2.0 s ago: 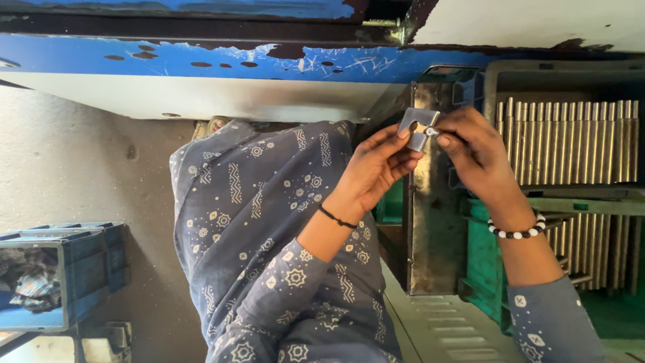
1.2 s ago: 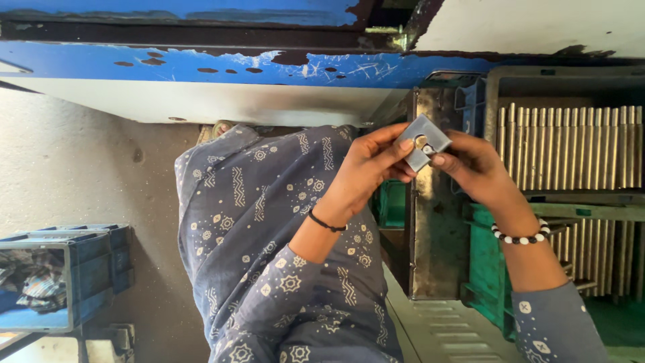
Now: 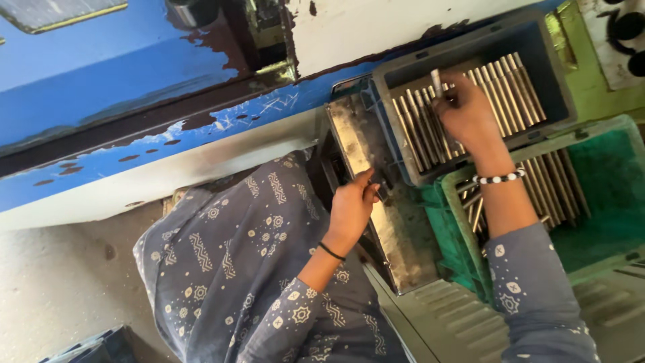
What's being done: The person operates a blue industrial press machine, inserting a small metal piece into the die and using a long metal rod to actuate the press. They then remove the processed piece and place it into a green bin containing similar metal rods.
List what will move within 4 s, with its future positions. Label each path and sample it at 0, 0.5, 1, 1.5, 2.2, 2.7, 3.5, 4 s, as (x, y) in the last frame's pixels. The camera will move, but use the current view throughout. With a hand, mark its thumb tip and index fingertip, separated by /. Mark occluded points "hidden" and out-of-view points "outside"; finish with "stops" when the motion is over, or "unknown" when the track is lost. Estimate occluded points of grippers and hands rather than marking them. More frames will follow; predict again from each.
machined steel rod: (440, 95) (442, 113) (433, 119) (440, 113) (438, 117) (436, 119) (434, 119) (441, 118)
left hand: (376, 185)/(374, 168) (306, 201)/(306, 191) (243, 196)/(246, 190) (243, 191)/(245, 185) (248, 192)/(249, 186) (251, 192)/(253, 187) stops
right hand: (438, 103)/(442, 83) (434, 114)/(437, 100) (427, 114)/(428, 106) (438, 109)/(433, 99) (435, 108)/(434, 101) (429, 113)/(432, 104) (426, 112)/(426, 96) (442, 83)/(439, 83)

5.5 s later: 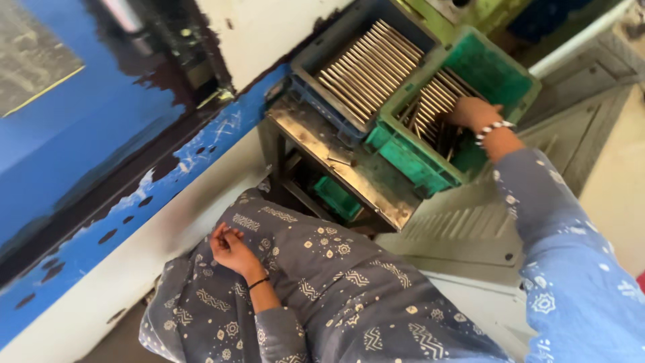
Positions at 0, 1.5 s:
plain steel rod: (450, 123) (296, 180)
left hand: (226, 229)/(225, 224) (180, 121)/(167, 105)
right hand: (438, 117)/(459, 109) (301, 191)/(283, 182)

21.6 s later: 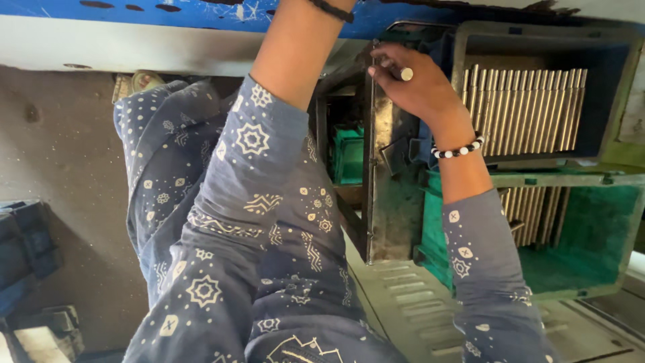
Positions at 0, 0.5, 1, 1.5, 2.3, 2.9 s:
plain steel rod: (399, 71) (410, 69) (402, 84) (409, 73) (398, 67) (400, 72)
right hand: (372, 74)/(376, 55) (378, 60)/(380, 40) (386, 78)/(384, 63) (392, 69)/(391, 56) (389, 72)/(390, 63) (388, 73)/(392, 63)

